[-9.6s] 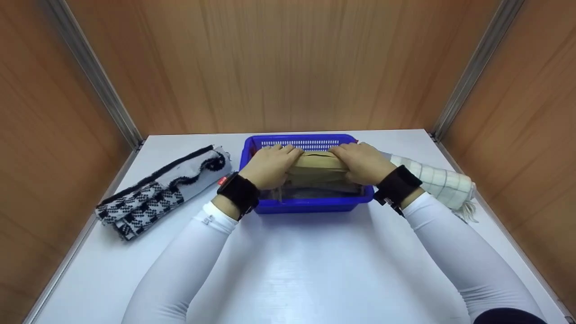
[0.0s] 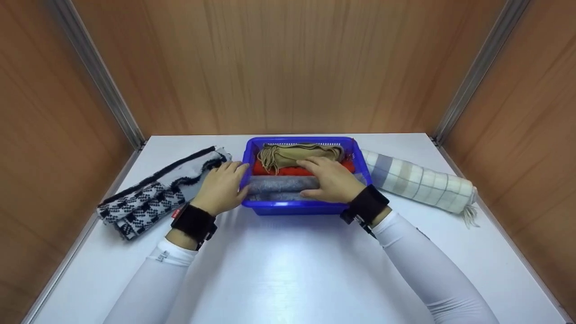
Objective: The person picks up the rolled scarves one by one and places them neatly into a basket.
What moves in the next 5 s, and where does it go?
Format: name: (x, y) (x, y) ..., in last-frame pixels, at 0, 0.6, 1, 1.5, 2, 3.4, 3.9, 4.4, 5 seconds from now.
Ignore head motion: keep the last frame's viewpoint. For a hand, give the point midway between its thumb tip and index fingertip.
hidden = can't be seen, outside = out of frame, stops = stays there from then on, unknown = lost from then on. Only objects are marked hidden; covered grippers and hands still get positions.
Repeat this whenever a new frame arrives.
black and white patterned rolled scarf: (166, 193) (166, 193) (166, 193) (166, 193) (166, 193) (167, 190) (167, 190) (166, 194) (166, 204)
left hand: (244, 176) (229, 179) (214, 180) (198, 184) (177, 185) (151, 198) (149, 199) (146, 204) (145, 212)
right hand: (294, 179) (283, 187) (275, 192) (269, 195) unknown

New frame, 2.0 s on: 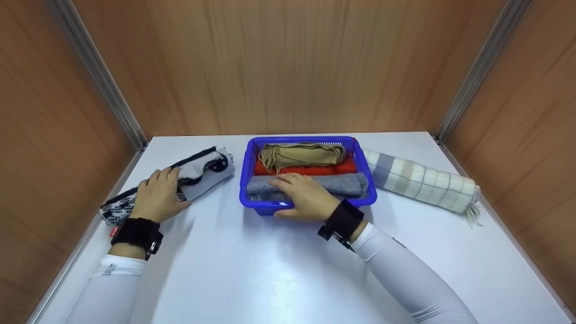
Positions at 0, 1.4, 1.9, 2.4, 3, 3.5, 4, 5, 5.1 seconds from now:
black and white patterned rolled scarf: (168, 192) (168, 191) (169, 190) (168, 194) (168, 205) (167, 209) (168, 212) (165, 218) (165, 218)
left hand: (179, 186) (153, 199) (151, 200) (148, 205) (147, 212) (145, 215) (145, 218) (147, 222) (147, 222)

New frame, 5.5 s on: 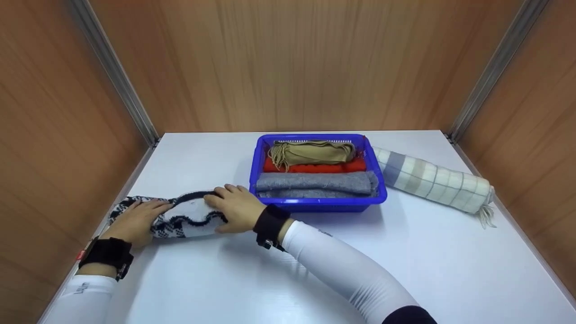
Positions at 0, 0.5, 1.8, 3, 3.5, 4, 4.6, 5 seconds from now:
black and white patterned rolled scarf: (176, 217) (178, 218) (177, 216) (168, 203) (164, 191) (166, 177) (180, 163) (193, 156)
left hand: (156, 219) (156, 220) (156, 213) (145, 199) (138, 188) (142, 174) (155, 161) (166, 154)
right hand: (206, 216) (207, 218) (210, 214) (197, 201) (196, 190) (206, 176) (222, 163) (234, 153)

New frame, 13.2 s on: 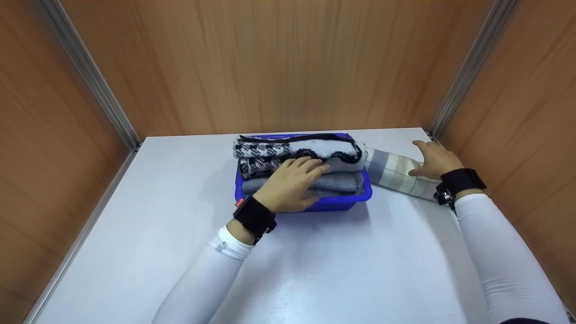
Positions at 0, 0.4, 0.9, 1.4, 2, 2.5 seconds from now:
cream plaid rolled scarf: (415, 178) (415, 178) (414, 178) (414, 179) (417, 185) (418, 190)
left hand: (320, 184) (325, 190) (331, 194) (342, 199) (356, 207) (370, 211)
right hand: (407, 158) (412, 169) (413, 178) (414, 182) (415, 188) (415, 191)

